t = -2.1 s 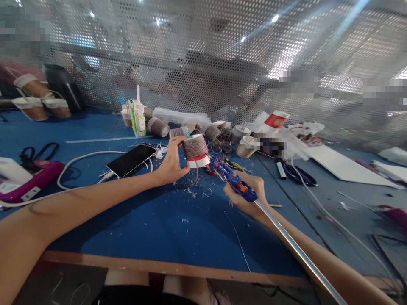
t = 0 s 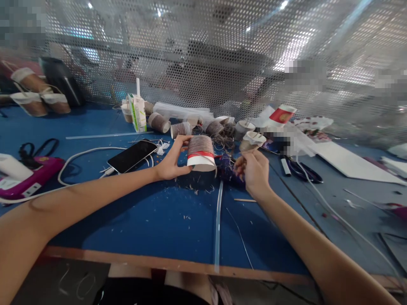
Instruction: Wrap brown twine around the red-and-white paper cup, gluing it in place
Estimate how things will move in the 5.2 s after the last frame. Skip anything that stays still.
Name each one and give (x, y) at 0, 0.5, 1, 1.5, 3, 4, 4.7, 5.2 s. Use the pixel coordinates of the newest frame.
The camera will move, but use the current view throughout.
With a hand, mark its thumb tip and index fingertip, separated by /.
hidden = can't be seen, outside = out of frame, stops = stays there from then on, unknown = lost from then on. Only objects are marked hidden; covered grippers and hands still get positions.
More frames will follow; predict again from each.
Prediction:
twine-wrapped red-and-white paper cup: (202, 153) (201, 150) (200, 151) (201, 152) (202, 151) (204, 153) (206, 161) (201, 155)
left hand: (195, 168)/(195, 139) (195, 166)/(194, 138) (196, 168)/(194, 138) (194, 167)/(196, 138) (195, 167)/(193, 138) (196, 176)/(194, 139) (200, 176)/(203, 142) (198, 167)/(201, 140)
right hand: (238, 149)/(246, 158) (234, 163)/(234, 174) (252, 151)/(247, 164) (230, 163)/(230, 172) (232, 170)/(222, 180) (237, 160)/(245, 152) (207, 181)/(227, 160) (216, 189)/(211, 184)

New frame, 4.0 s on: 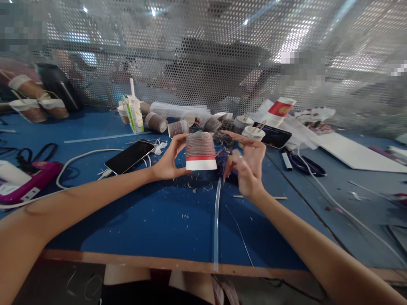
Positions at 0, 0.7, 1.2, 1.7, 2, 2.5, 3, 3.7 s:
twine-wrapped red-and-white paper cup: (200, 151) (203, 159) (198, 153) (195, 148) (189, 140) (190, 140) (194, 145) (195, 147)
blue hot glue gun: (226, 165) (226, 165) (226, 165) (226, 165) (226, 165) (232, 157) (231, 168) (228, 172)
left hand: (193, 174)/(190, 137) (198, 174)/(199, 140) (195, 165)/(196, 137) (190, 157)/(191, 133) (190, 152)/(179, 127) (191, 150)/(182, 127) (191, 152)/(187, 130) (192, 156)/(191, 134)
right hand: (233, 156)/(241, 148) (205, 178)/(223, 157) (213, 186)/(207, 181) (251, 148)/(251, 147) (234, 170)/(239, 162) (233, 166)/(238, 160) (222, 175)/(225, 175) (219, 179)/(224, 181)

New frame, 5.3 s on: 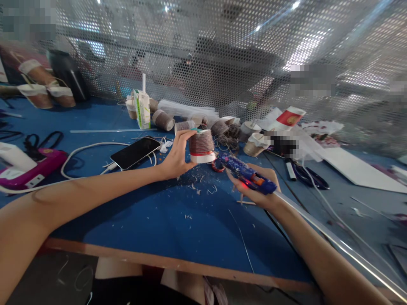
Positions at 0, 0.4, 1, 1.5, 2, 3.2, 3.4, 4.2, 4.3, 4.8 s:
twine-wrapped red-and-white paper cup: (202, 147) (202, 146) (206, 153) (206, 155) (208, 154) (188, 143) (187, 143) (191, 145) stops
blue hot glue gun: (249, 175) (234, 173) (233, 177) stops
length of brown twine: hidden hidden hidden hidden hidden (228, 141) (231, 135) (238, 119) (240, 120) (231, 124)
left hand: (198, 156)/(197, 132) (201, 159)/(195, 131) (201, 165)/(203, 139) (199, 165)/(204, 140) (199, 162)/(204, 139) (190, 156)/(201, 135) (197, 160)/(200, 138) (254, 111)/(255, 109) (247, 110)/(251, 112) (238, 94)/(242, 105)
right hand: (229, 176)/(235, 180) (233, 192)/(242, 165) (235, 183)/(223, 183) (264, 157)/(249, 169) (260, 151)/(249, 166) (234, 136)/(232, 140) (243, 121)/(238, 128) (246, 98)/(235, 99) (250, 101)/(241, 97) (225, 118)/(226, 119)

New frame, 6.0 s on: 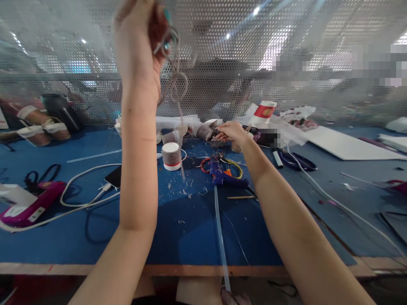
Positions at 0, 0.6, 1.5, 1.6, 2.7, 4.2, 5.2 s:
length of brown twine: (178, 85) (183, 138) (183, 154) (181, 155) (168, 158) (181, 168) (177, 177)
left hand: outside (199, 96)/(194, 107) (174, 132)/(179, 129) (172, 127)/(177, 124) (182, 125)/(186, 121) (192, 151)/(201, 148) (179, 166)/(161, 143)
right hand: (213, 130)/(214, 130) (196, 111)/(196, 115) (200, 133)/(200, 134) (200, 132)/(199, 133) (183, 141)/(184, 137) (207, 125)/(207, 126) (235, 178)/(230, 164)

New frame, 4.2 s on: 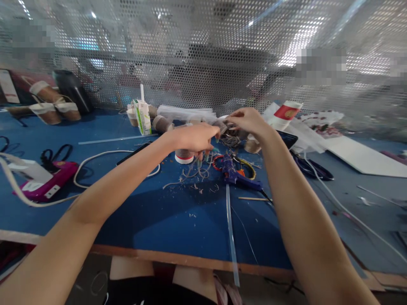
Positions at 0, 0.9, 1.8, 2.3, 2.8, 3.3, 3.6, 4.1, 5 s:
blue hot glue gun: (233, 175) (233, 175) (257, 141) (250, 154) (250, 157) (240, 167) (235, 172) (229, 173) (229, 172)
length of brown twine: (200, 164) (199, 174) stops
left hand: (211, 147)/(219, 145) (191, 160)/(174, 135) (195, 167)/(184, 135) (190, 172)/(192, 139) (187, 164)/(184, 136) (182, 166)/(186, 140) (188, 170)/(185, 141) stops
right hand: (225, 121)/(225, 122) (250, 180)/(248, 165) (247, 153)/(248, 156) (237, 157)/(234, 164) (230, 159)/(231, 166) unknown

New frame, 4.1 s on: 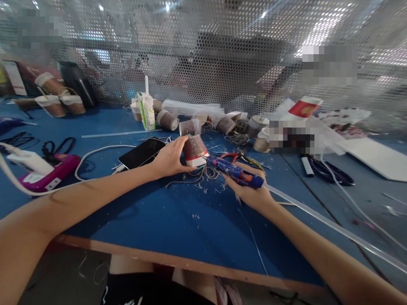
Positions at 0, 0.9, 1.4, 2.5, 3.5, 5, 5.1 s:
twine-wrapped red-and-white paper cup: (195, 152) (195, 152) (196, 152) (192, 139) (191, 142) (200, 158) (200, 159)
blue hot glue gun: (238, 173) (238, 172) (240, 172) (262, 175) stops
length of brown twine: (202, 175) (202, 175) (202, 175) (202, 175) (196, 168) (212, 175) (212, 175)
left hand: (195, 167)/(191, 138) (194, 167)/(192, 138) (194, 167)/(191, 139) (195, 157)/(183, 125) (196, 159)/(185, 129) (194, 167)/(207, 142) (195, 169)/(207, 142)
right hand: (222, 173)/(231, 181) (224, 172)/(236, 183) (225, 173)/(237, 181) (264, 172)/(279, 162) (204, 166)/(201, 173) (209, 158)/(216, 171) (211, 158)/(216, 170)

